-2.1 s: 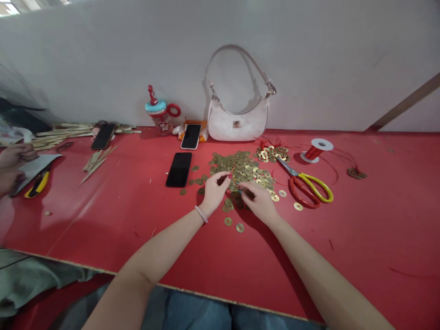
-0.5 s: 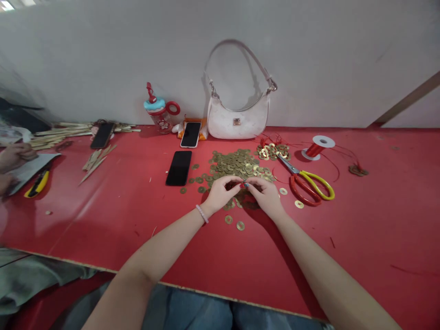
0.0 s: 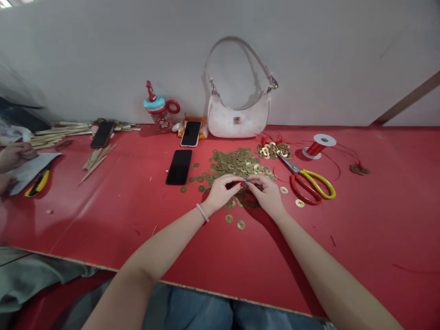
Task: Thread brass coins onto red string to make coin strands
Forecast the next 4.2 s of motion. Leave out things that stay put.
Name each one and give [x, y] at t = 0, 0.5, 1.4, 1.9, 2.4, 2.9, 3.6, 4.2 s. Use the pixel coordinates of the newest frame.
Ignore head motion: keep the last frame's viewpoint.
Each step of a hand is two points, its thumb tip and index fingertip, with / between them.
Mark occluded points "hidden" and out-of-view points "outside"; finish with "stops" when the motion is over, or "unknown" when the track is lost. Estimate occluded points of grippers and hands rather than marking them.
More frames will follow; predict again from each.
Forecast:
right hand: [248, 184]/[246, 180] [249, 184]/[246, 181] [251, 181]/[249, 180] [246, 186]/[246, 185] [245, 186]/[240, 184] [250, 180]/[245, 177] [243, 187]/[245, 193] [242, 186]/[242, 190]

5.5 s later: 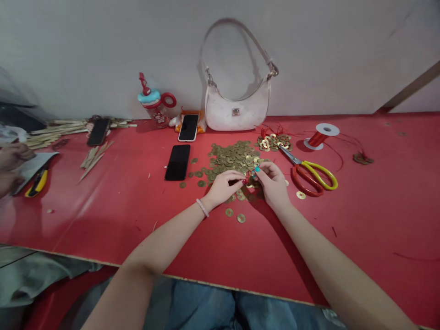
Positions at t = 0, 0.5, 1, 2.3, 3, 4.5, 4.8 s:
brass coin strand on red string: [250, 181] [252, 179] [246, 178] [240, 178] [237, 179] [236, 178] [242, 177]
left hand: [244, 182]/[249, 181] [247, 185]/[252, 185] [241, 177]/[245, 175] [237, 172]/[240, 170] [234, 171]/[237, 168] [233, 170]/[237, 168] [239, 176]/[243, 176]
right hand: [256, 169]/[259, 168] [254, 170]/[257, 170] [250, 174]/[251, 169] [249, 183]/[239, 172] [247, 186]/[236, 170] [247, 185]/[234, 171] [249, 179]/[239, 171]

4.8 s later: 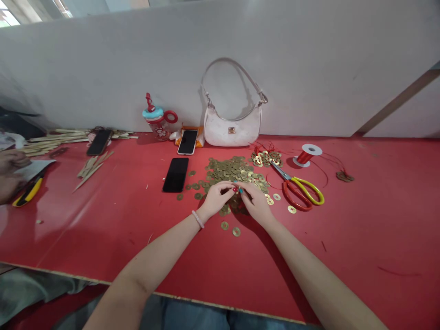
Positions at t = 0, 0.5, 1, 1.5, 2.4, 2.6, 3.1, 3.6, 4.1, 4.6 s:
left hand: [234, 189]/[238, 190] [235, 190]/[238, 190] [236, 193]/[239, 190] [237, 193]/[240, 191] [237, 194]/[241, 193] [236, 193]/[239, 191] [238, 195]/[241, 196] [240, 200]/[244, 202] [240, 203]/[244, 203] [237, 193]/[239, 192]
right hand: [243, 192]/[234, 184] [241, 190]/[238, 190] [243, 190]/[239, 189] [243, 189]/[238, 189] [243, 190]/[239, 191] [245, 190]/[239, 190] [244, 190]/[238, 191] [245, 190]/[239, 191] [246, 190]/[240, 191] [243, 193]/[241, 195]

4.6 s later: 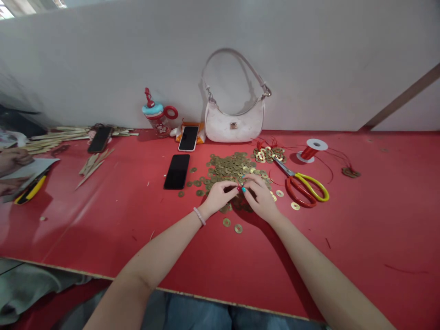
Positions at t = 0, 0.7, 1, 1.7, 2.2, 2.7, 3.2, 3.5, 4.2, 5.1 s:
left hand: [239, 190]/[242, 189] [237, 190]/[239, 190] [239, 192]/[243, 192] [242, 193]/[244, 194] [240, 191]/[243, 189] [232, 182]/[234, 179] [237, 191]/[241, 195] [238, 191]/[242, 192] [237, 191]/[240, 188] [238, 191]/[241, 187]

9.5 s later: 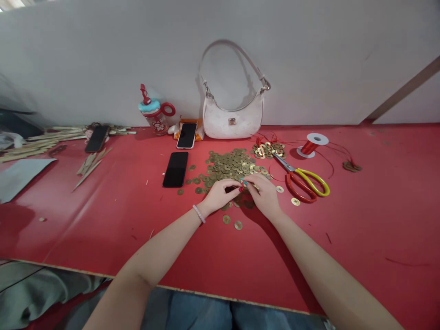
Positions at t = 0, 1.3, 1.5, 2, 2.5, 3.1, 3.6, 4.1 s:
brass coin strand on red string: [243, 186] [233, 185] [234, 186] [236, 188] [236, 187] [238, 185] stops
left hand: [241, 190]/[244, 189] [231, 178]/[233, 178] [232, 179]/[234, 179] [236, 184]/[239, 184] stops
right hand: [248, 182]/[241, 181] [240, 188]/[238, 185] [238, 188]/[240, 196] [237, 188]/[242, 196] [238, 188]/[241, 194] [240, 187]/[240, 181] [239, 187]/[239, 179] [239, 187]/[238, 177]

